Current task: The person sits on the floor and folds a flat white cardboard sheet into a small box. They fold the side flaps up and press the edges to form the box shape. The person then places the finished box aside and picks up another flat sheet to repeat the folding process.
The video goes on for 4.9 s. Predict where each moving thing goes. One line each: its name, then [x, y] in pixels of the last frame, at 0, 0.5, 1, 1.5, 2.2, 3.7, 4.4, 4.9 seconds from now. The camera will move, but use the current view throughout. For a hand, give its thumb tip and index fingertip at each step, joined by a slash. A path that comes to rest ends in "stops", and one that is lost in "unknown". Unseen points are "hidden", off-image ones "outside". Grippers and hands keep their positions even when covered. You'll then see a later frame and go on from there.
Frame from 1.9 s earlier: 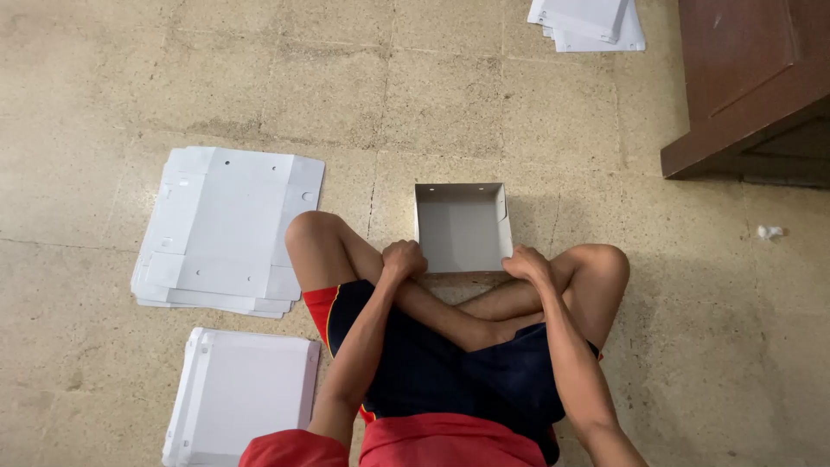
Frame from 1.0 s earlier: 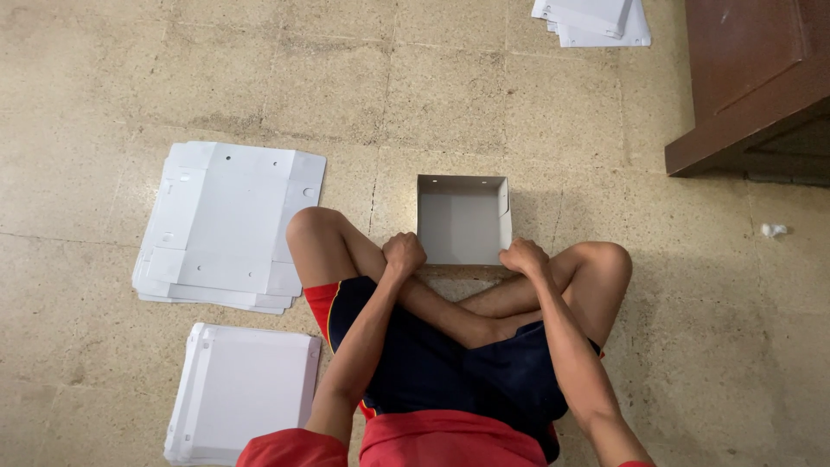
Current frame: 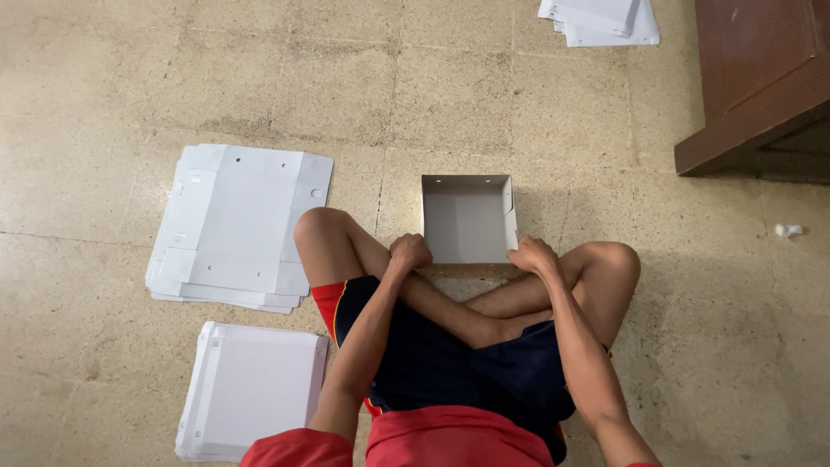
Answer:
left hand: [423, 256]/[417, 256] [422, 255]/[416, 256] [431, 261]/[419, 258] [426, 261]/[418, 259] [433, 190]/[417, 180] [422, 195]/[424, 195] stops
right hand: [505, 253]/[522, 258] [504, 254]/[519, 263] [511, 259]/[523, 269] [508, 258]/[522, 265] [503, 195]/[518, 191] [507, 186]/[504, 197] [505, 186]/[502, 199] [504, 194]/[502, 201]

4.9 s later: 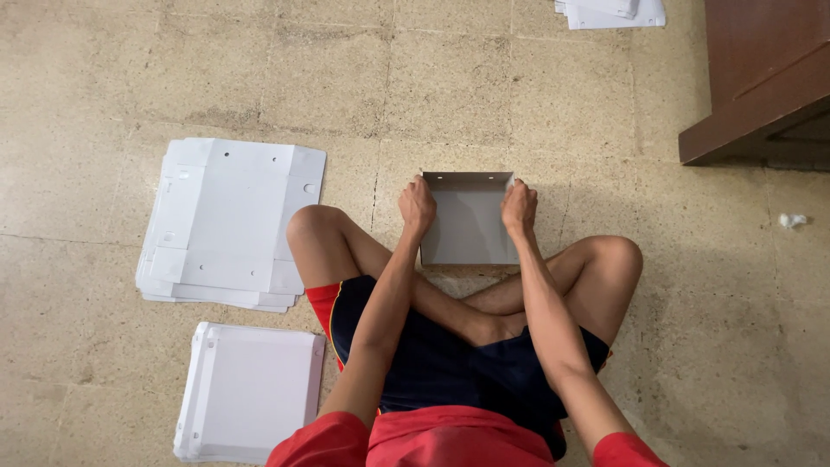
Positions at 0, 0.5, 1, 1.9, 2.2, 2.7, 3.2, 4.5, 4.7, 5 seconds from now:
left hand: [422, 192]/[423, 191] [422, 195]/[424, 195] [422, 194]/[423, 197] [423, 194]/[422, 196] [422, 195]/[422, 196] [421, 197]/[423, 199] [424, 195]/[424, 198] [422, 236]/[418, 242] [422, 241]/[418, 246] [426, 251]/[418, 254]
right hand: [507, 190]/[504, 197] [511, 187]/[509, 192] [508, 185]/[505, 197] [509, 186]/[507, 196] [509, 191]/[508, 197] [511, 186]/[510, 198] [511, 188]/[509, 199] [518, 239]/[520, 256] [516, 245]/[524, 264] [520, 247]/[525, 264]

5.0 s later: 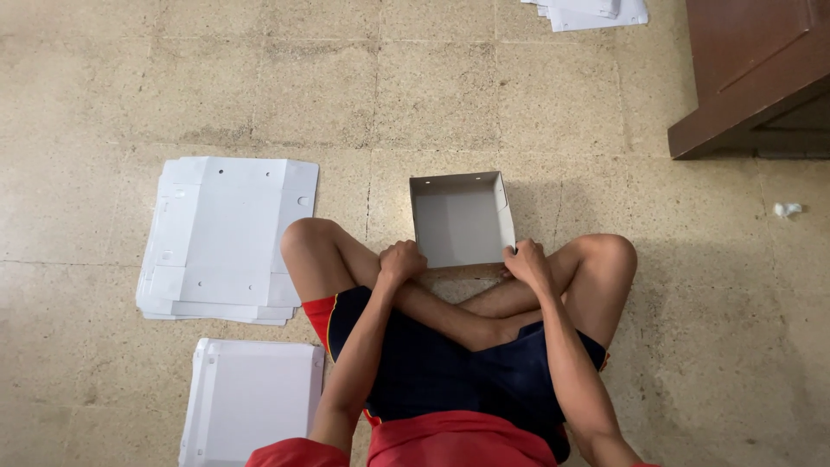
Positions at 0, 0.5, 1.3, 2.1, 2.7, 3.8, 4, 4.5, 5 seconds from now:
left hand: [418, 257]/[410, 260] [418, 256]/[412, 257] [416, 254]/[414, 261] [422, 195]/[422, 191] [417, 194]/[421, 193] [417, 195]/[419, 196] [417, 196]/[420, 197] [419, 204]/[419, 205] [423, 188]/[428, 175]
right hand: [511, 249]/[516, 265] [506, 253]/[516, 264] [501, 251]/[513, 260] [504, 182]/[502, 194] [504, 189]/[502, 201] [505, 186]/[504, 195] [503, 187]/[503, 194] [504, 191]/[504, 200] [504, 193]/[502, 183]

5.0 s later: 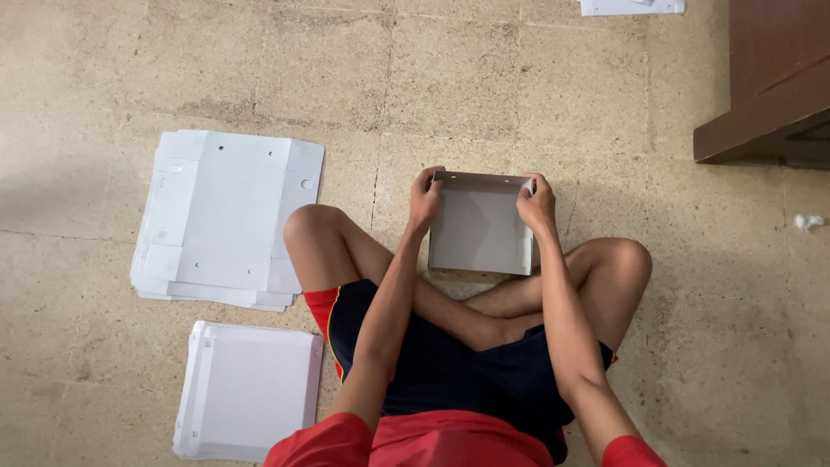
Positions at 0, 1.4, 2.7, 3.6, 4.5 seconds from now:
open white cardboard box with grey interior: [482, 224] [481, 226] [481, 225] [479, 208] [475, 209]
left hand: [438, 181]/[444, 166] [443, 187]/[441, 174] [433, 196]/[434, 198] [429, 175]/[432, 178] [425, 241]/[422, 244]
right hand: [523, 191]/[522, 181] [518, 190]/[513, 178] [520, 186]/[517, 200] [518, 176]/[524, 174] [514, 245]/[526, 246]

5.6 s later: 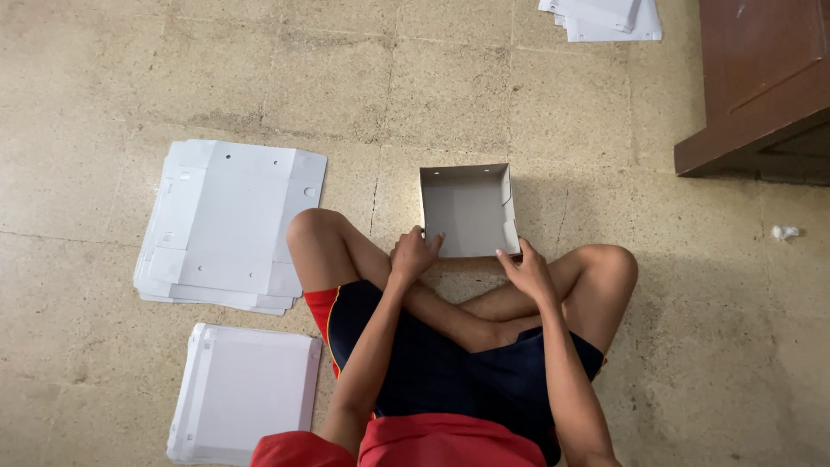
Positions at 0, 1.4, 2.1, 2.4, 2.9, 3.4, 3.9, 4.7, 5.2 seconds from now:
open white cardboard box with grey interior: [468, 214] [442, 192] [478, 202] [477, 198] [476, 197] [448, 186] [472, 202] [473, 216] [471, 219]
left hand: [442, 237]/[424, 239] [422, 227]/[395, 206] [457, 241]/[432, 209] [449, 239]/[431, 218] [443, 232]/[430, 218] [429, 221]/[402, 205] [453, 236]/[427, 202] [427, 247]/[421, 245] [425, 249]/[414, 252]
right hand: [498, 247]/[518, 243] [493, 250]/[496, 245] [498, 237]/[521, 220] [502, 238]/[521, 224] [504, 241]/[509, 235] [496, 248]/[497, 241] [501, 242]/[519, 220] [516, 254]/[520, 266] [515, 256]/[520, 268]

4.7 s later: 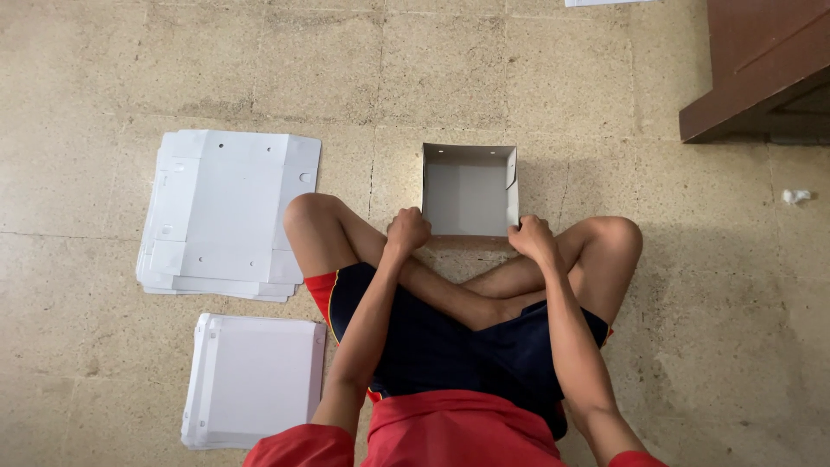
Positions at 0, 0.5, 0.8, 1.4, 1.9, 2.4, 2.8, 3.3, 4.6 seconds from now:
left hand: [425, 227]/[418, 226] [422, 229]/[412, 233] [421, 229]/[411, 234] [439, 204]/[412, 208] [421, 175]/[422, 175] [419, 167]/[421, 164] [418, 168]/[419, 166] [419, 170]/[421, 169] [456, 237]/[432, 207]
right hand: [514, 229]/[519, 241] [514, 232]/[519, 244] [512, 231]/[521, 242] [505, 206]/[522, 213] [512, 171]/[511, 178] [503, 159]/[509, 163] [505, 163]/[509, 162] [506, 158]/[506, 168] [488, 237]/[518, 204]

